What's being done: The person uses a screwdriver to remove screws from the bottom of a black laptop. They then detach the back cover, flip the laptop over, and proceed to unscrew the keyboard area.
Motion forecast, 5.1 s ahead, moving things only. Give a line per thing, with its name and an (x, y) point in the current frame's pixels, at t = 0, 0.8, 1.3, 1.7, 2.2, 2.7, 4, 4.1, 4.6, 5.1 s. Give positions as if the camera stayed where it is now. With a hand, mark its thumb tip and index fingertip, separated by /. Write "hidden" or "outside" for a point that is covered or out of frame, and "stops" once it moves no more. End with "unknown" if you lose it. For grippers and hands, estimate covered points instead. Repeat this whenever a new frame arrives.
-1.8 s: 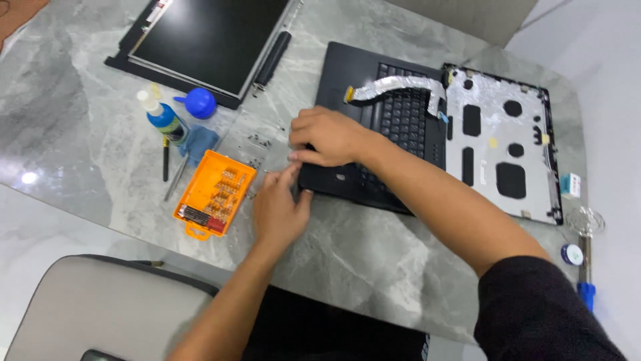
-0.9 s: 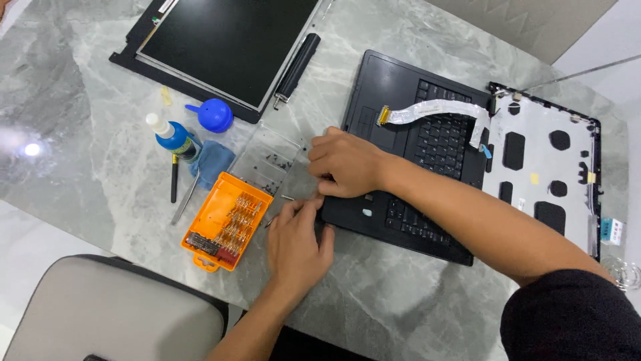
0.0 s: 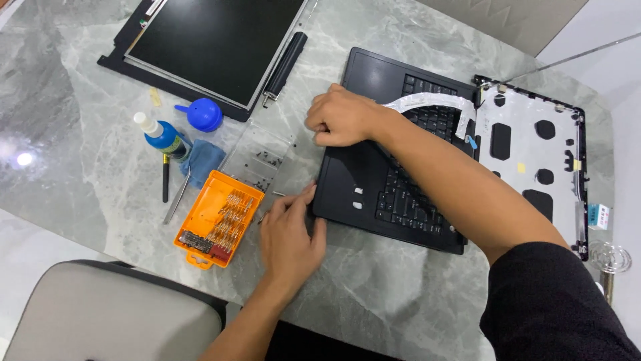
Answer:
black laptop base with keyboard: (399, 150) (406, 155) (410, 167) (408, 173) (414, 174) (392, 175) (382, 219) (381, 218) (400, 224) (432, 238)
foil-lined laptop lid cover: (530, 164) (535, 171) (544, 177) (547, 173) (547, 173) (547, 173) (523, 158) (529, 162) stops
left hand: (320, 221)/(314, 194) (323, 215)/(317, 190) (319, 220)/(311, 204) (333, 256)/(308, 220) (397, 76)/(385, 50) (362, 79)/(356, 68) (319, 200)/(327, 131) (308, 205)/(322, 131) (311, 206)/(321, 141) (345, 251)/(335, 195)
right hand: (314, 134)/(332, 135) (506, 245)/(521, 232) (489, 248)/(509, 236) (489, 258)/(522, 238) (464, 279)/(475, 260) (470, 254)/(468, 247) (539, 232)/(550, 221) (538, 267)/(559, 244) (487, 309)/(508, 284) (520, 292)/(547, 273)

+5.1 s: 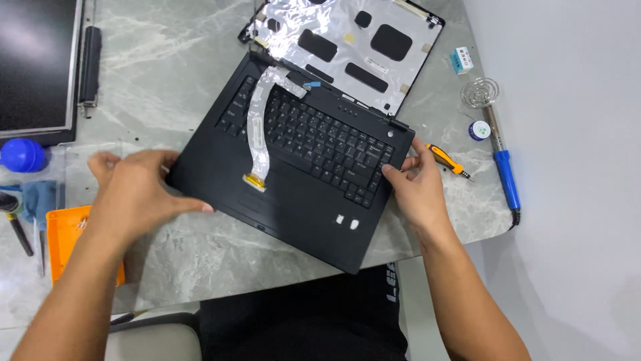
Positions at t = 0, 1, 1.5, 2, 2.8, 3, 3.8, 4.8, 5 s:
black laptop base with keyboard: (293, 160) (300, 168) (299, 168) (300, 168) (288, 168) (287, 169) (285, 170) stops
orange and black screwdriver: (449, 161) (447, 158) (458, 125) (447, 133) (428, 123) (440, 130) (427, 111) (433, 119) (434, 128)
left hand: (213, 213)/(183, 168) (352, 140)/(360, 121) (362, 138)/(359, 116) (361, 137)/(366, 117) (369, 142)/(360, 119) (369, 141)/(362, 119) (367, 142)/(357, 120) stops
right hand: (388, 166)/(413, 137) (439, 165)/(444, 146) (455, 125)/(468, 121) (441, 131)/(463, 122) (415, 127)/(434, 109) (435, 127)/(453, 118) (418, 110)/(436, 98) (423, 117)/(442, 104) (428, 125)/(446, 116)

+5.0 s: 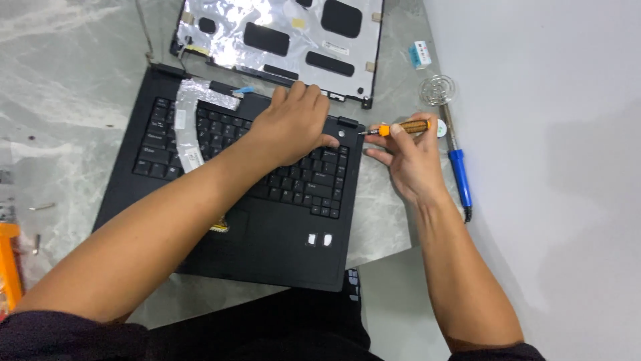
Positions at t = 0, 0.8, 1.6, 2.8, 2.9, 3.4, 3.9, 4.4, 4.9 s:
orange and black screwdriver: (400, 128) (402, 138) (402, 148) (363, 178) (397, 154) (346, 116) (334, 100) (335, 99) (400, 94)
left hand: (332, 140)/(316, 112) (332, 141)/(316, 113) (332, 141)/(316, 117) (300, 134)/(301, 112) (300, 134)/(305, 111) (303, 135)/(308, 112) (316, 148)/(310, 105) (318, 143)/(314, 103) (318, 142)/(309, 117)
right hand: (394, 125)/(411, 116) (396, 135)/(415, 125) (395, 144)/(416, 137) (346, 162)/(354, 165) (369, 143)/(395, 144) (346, 126)/(357, 113) (329, 111)/(340, 114) (328, 109)/(342, 112) (396, 82)/(382, 89)

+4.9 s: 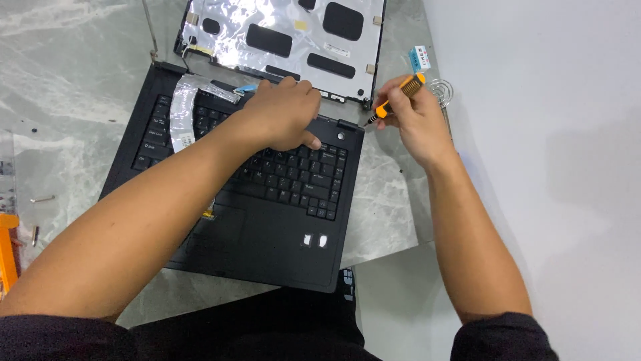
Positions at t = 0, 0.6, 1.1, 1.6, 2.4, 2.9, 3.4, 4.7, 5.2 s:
orange and black screwdriver: (398, 97) (392, 113) (388, 113) (392, 116) (393, 111) (387, 120) (388, 134) (380, 142) (376, 134)
right hand: (393, 85)/(380, 92) (374, 109)/(400, 94) (373, 109)/(393, 96) (389, 106)/(399, 99) (383, 102)/(399, 93) (386, 106)/(394, 104) (370, 127)/(396, 125) (375, 145)/(388, 147) (375, 136)/(369, 140)

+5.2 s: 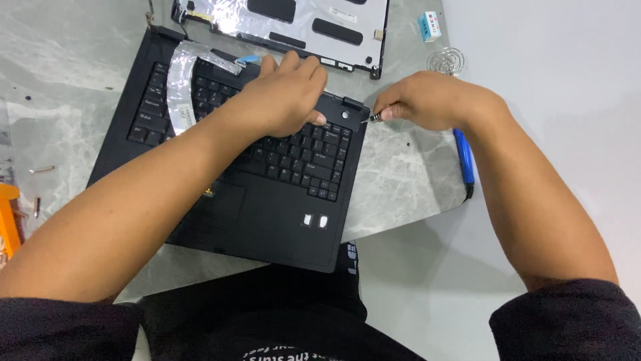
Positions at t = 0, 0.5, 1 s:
orange and black screwdriver: (386, 113) (393, 107) (332, 102)
left hand: (324, 118)/(310, 95) (323, 119)/(315, 83) (285, 110)/(283, 88)
right hand: (384, 115)/(378, 120) (385, 113)/(384, 111) (315, 126)/(318, 93)

